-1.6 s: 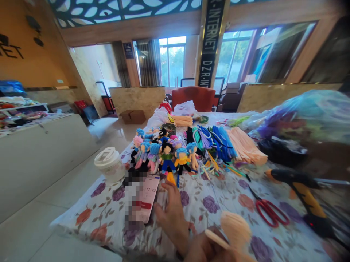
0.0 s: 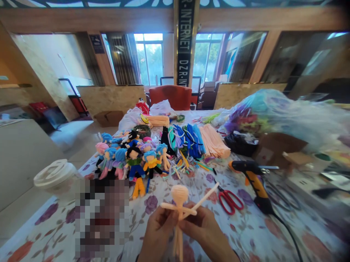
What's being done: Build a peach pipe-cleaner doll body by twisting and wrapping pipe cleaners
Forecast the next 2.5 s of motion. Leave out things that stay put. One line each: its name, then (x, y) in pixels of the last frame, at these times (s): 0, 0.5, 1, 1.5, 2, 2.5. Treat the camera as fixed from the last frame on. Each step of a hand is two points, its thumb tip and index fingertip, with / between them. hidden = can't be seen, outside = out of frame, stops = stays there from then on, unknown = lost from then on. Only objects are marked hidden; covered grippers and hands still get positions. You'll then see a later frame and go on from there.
peach pipe-cleaner doll body: (179, 211) (192, 209) (196, 215) (197, 215) (201, 217) (200, 221)
left hand: (179, 210)/(181, 212) (195, 222)/(193, 213) (201, 221)/(203, 221) (204, 218)/(202, 219) (207, 227)/(206, 223) (208, 228)/(208, 222)
right hand: (179, 221)/(177, 214) (190, 226)/(184, 217) (194, 227)/(197, 232) (201, 221)/(199, 222) (206, 224)/(208, 228) (206, 224)/(201, 223)

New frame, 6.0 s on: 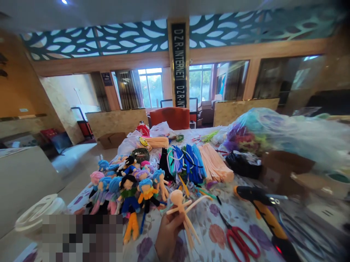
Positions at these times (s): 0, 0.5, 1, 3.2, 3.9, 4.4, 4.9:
peach pipe-cleaner doll body: (182, 210) (181, 200) (182, 202) (187, 212) (181, 203) (182, 203) (185, 204)
left hand: (185, 213)/(186, 207) (184, 203)/(181, 197) unknown

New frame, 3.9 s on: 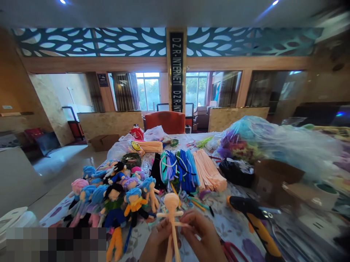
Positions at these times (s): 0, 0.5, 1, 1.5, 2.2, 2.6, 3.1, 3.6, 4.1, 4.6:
peach pipe-cleaner doll body: (172, 218) (173, 218) (175, 220) (177, 221) (177, 224) (176, 224) (170, 215) (171, 217) stops
left hand: (174, 221)/(177, 224) (174, 223)/(178, 223) (178, 229)/(180, 230) (178, 228)/(182, 232) (181, 232)/(186, 236) (179, 232)/(186, 230) (174, 219)/(174, 220) (176, 223)/(176, 221) (179, 228)/(179, 228) (179, 227)/(179, 228)
right hand: (182, 227)/(183, 229) (178, 229)/(181, 234) (175, 245)/(179, 240) (180, 228)/(184, 235) (180, 230)/(184, 238) (177, 232)/(184, 242) (176, 241)/(171, 241) (179, 232)/(178, 234) (182, 224)/(184, 236) (180, 226)/(184, 238)

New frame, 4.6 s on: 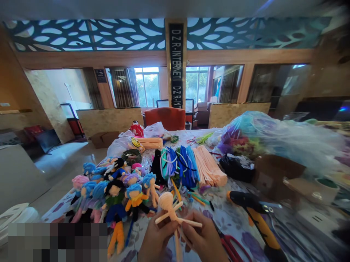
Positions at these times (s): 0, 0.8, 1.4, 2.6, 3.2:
left hand: (179, 222)/(179, 222) (183, 229)/(186, 216) (182, 226)/(186, 211) (180, 222)/(180, 225) (180, 222)/(177, 227)
right hand: (181, 220)/(184, 232) (180, 225)/(184, 234) (179, 222)/(178, 229) (184, 222)/(181, 224) (186, 224)/(181, 228)

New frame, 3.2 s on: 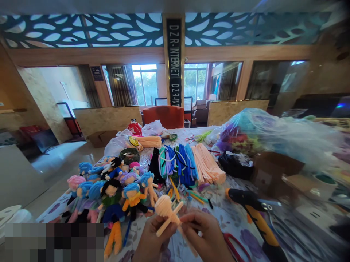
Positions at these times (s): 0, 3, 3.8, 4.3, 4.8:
peach pipe-cleaner doll body: (173, 217) (176, 238) (177, 222) (167, 212) (164, 211)
left hand: (177, 222)/(174, 227) (179, 230)/(181, 234) (180, 220)/(181, 233) (170, 210)/(172, 213) (168, 212)/(169, 217)
right hand: (183, 224)/(179, 228) (183, 231)/(184, 239) (180, 227)/(184, 236) (188, 219)/(184, 221) (168, 244)/(165, 243)

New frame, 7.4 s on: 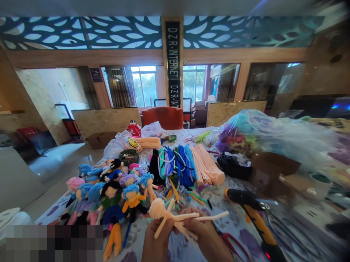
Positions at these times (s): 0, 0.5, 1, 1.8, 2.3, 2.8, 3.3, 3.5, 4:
peach pipe-cleaner doll body: (169, 215) (171, 217) (173, 219) (175, 223) (177, 226) (169, 215) (172, 216) (174, 218) (168, 214)
left hand: (173, 217)/(173, 228) (174, 220)/(175, 230) (175, 222)/(177, 230) (178, 228)/(180, 241) unknown
right hand: (185, 221)/(185, 226) (180, 225)/(185, 228) (181, 228)/(185, 230) (182, 223)/(182, 229) (182, 222)/(178, 230) (175, 227)/(174, 231) (180, 223)/(183, 230) (181, 219)/(186, 233) (178, 223)/(180, 237)

